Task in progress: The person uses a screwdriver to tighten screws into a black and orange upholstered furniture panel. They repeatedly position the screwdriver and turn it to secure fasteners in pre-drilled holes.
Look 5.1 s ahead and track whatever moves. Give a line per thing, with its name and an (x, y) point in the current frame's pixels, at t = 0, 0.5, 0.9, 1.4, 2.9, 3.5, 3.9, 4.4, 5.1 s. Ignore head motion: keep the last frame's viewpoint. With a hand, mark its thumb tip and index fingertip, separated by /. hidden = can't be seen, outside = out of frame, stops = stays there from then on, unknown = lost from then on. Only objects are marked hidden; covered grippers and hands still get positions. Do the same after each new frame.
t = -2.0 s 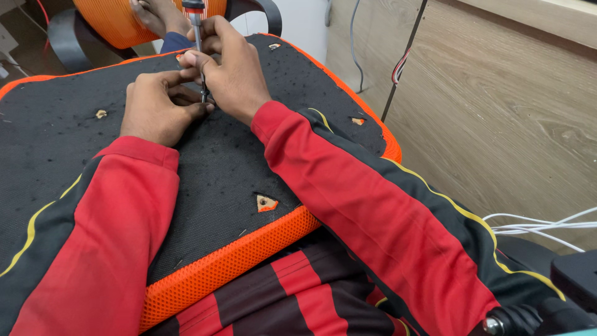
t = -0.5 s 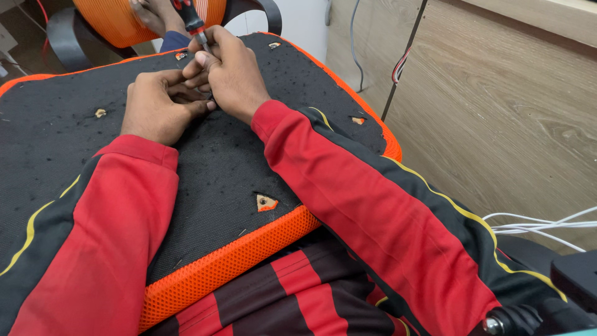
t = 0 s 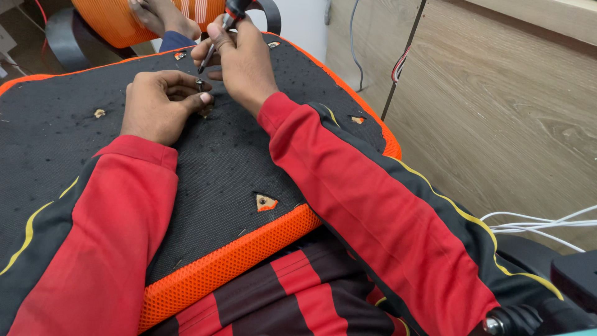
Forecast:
red and black screwdriver: (233, 13) (219, 13) (216, 12) (205, 16) (206, 7) (201, 13) (205, 18) (205, 10) (204, 12)
left hand: (208, 97)/(205, 83) (207, 101)/(199, 89) (204, 101)/(199, 89) (205, 99)/(200, 84) (209, 104)/(202, 93) (209, 108)/(201, 93) (206, 110)/(175, 42) (202, 111)/(180, 51) (203, 112)/(165, 38)
right hand: (214, 22)/(210, 31) (201, 31)/(203, 36) (197, 30)/(199, 34) (192, 46)/(182, 17) (199, 41)/(189, 33) (198, 50)/(194, 47) (195, 59)/(187, 42) (195, 56)/(194, 42) (196, 56)/(193, 47)

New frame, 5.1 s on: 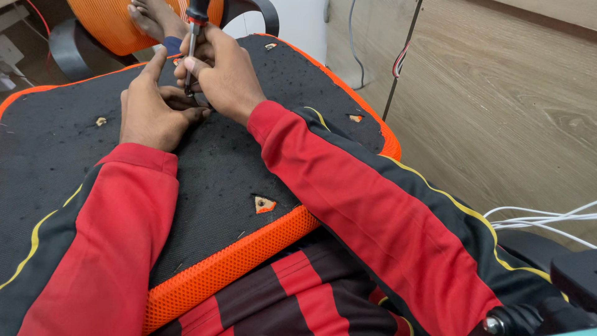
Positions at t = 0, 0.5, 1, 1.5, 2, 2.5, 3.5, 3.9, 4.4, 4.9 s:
red and black screwdriver: (197, 17) (196, 16) (194, 28) (187, 14) (184, 14) (188, 12) (186, 13) (189, 15) (196, 14) (196, 16)
left hand: (201, 116)/(160, 45) (200, 113)/(165, 48) (203, 114)/(164, 46) (202, 114)/(175, 51) (206, 113)/(193, 74) (205, 113)/(191, 70) (205, 115)/(190, 78) (204, 115)/(189, 74) (205, 113)/(197, 80) (203, 113)/(198, 87)
right hand: (191, 61)/(187, 52) (193, 58)/(188, 47) (183, 62)/(178, 47) (180, 54)/(185, 49) (184, 58)/(179, 46) (189, 61)/(189, 50) (182, 58)/(175, 50) (183, 61)/(173, 47) (193, 62)/(187, 53) (191, 61)/(183, 54)

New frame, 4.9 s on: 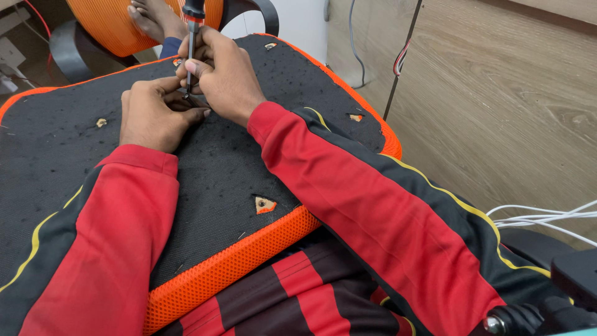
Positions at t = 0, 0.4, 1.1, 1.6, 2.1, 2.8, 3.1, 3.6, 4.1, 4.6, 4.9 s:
left hand: (202, 113)/(198, 87) (203, 112)/(194, 77) (206, 109)/(193, 82) (205, 110)/(193, 78) (204, 111)/(188, 63) (204, 111)/(191, 63) (203, 111)/(187, 55) (206, 109)/(191, 61) (203, 112)/(186, 55) (198, 113)/(179, 53) (198, 111)/(174, 49)
right hand: (190, 62)/(182, 54) (190, 61)/(183, 53) (190, 61)/(182, 53) (185, 62)/(187, 56) (189, 61)/(180, 48) (187, 61)/(182, 49) (191, 65)/(185, 51) (189, 61)/(183, 49) (185, 58)/(185, 51) (183, 57)/(189, 51) (175, 61)/(193, 46)

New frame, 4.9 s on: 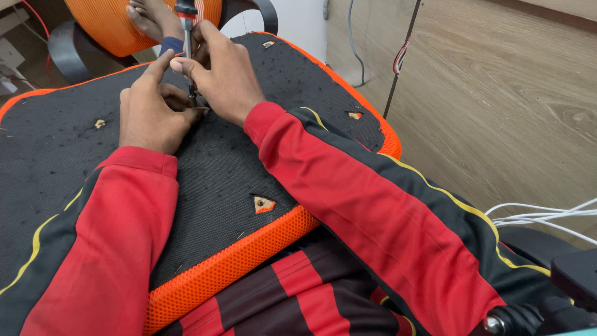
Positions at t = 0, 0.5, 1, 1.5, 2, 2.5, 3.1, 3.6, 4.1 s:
red and black screwdriver: (186, 11) (196, 16) (193, 14) (184, 15) (191, 12) (209, 11) (203, 44) (204, 73) (220, 79)
left hand: (196, 111)/(171, 49) (202, 114)/(182, 55) (201, 115)/(186, 70) (200, 115)/(187, 71) (200, 113)/(183, 67) (201, 114)/(195, 83) (202, 112)/(195, 98) (199, 111)/(192, 100) (202, 117)/(185, 100)
right hand: (172, 61)/(190, 46) (181, 61)/(186, 51) (179, 59)/(182, 43) (175, 61)/(191, 51) (175, 60)/(191, 60) (204, 49)/(203, 42) (223, 63)/(210, 38) (175, 57)/(218, 93) (193, 62)/(228, 88)

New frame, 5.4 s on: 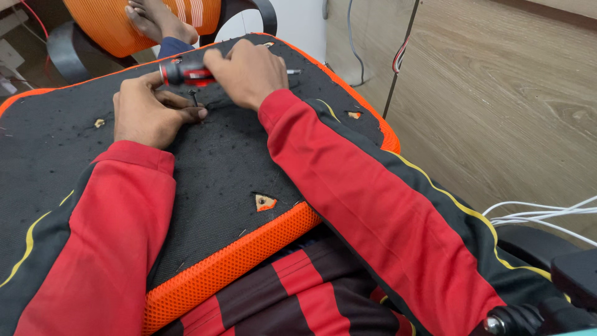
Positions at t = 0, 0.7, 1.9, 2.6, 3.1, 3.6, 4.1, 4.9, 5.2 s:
red and black screwdriver: (224, 72) (224, 78) (227, 78) (238, 22) (208, 38) (215, 36) (193, 43) (181, 43) (181, 48)
black screw: (194, 99) (195, 100) (194, 100) (194, 99) (193, 99) (191, 98) (174, 91) (171, 90) (170, 89)
left hand: (202, 117)/(185, 86) (203, 116)/(188, 100) (203, 117)/(187, 97) (201, 116)/(190, 82) (202, 113)/(191, 97) (201, 112)/(191, 99) (184, 100)/(174, 86) (186, 99)/(174, 83) (183, 95)/(173, 83)
right hand: (213, 52)/(234, 74) (212, 60)/(232, 80) (212, 59)/(234, 80) (222, 18)/(231, 10) (208, 61)/(210, 63) (213, 66)/(218, 69) (187, 79)/(188, 80) (184, 79)/(188, 82) (176, 85)/(180, 87)

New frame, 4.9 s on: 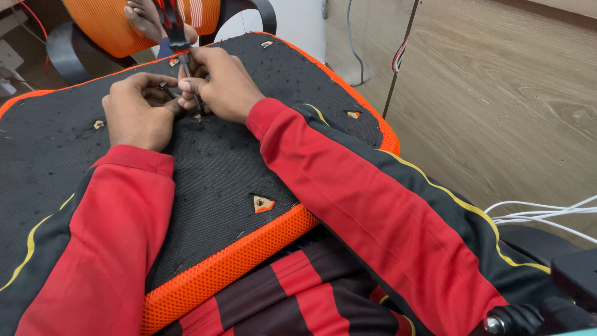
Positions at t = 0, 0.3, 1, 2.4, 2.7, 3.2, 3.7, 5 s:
black screw: (169, 91) (167, 91) (170, 92) (169, 93) (166, 92) (165, 93) (152, 92) hidden
left hand: (184, 100)/(172, 84) (181, 96)/(171, 84) (181, 99)/(172, 85) (179, 103)/(173, 84) (177, 102)/(170, 82) (181, 98)/(170, 80) (158, 95)/(163, 74) (208, 136)/(193, 94)
right hand: (181, 80)/(186, 83) (173, 86)/(178, 89) (176, 84)/(180, 87) (177, 86)/(182, 85) (177, 86)/(178, 79) (184, 83)/(177, 81) (183, 90)/(188, 82) (193, 84)/(191, 77)

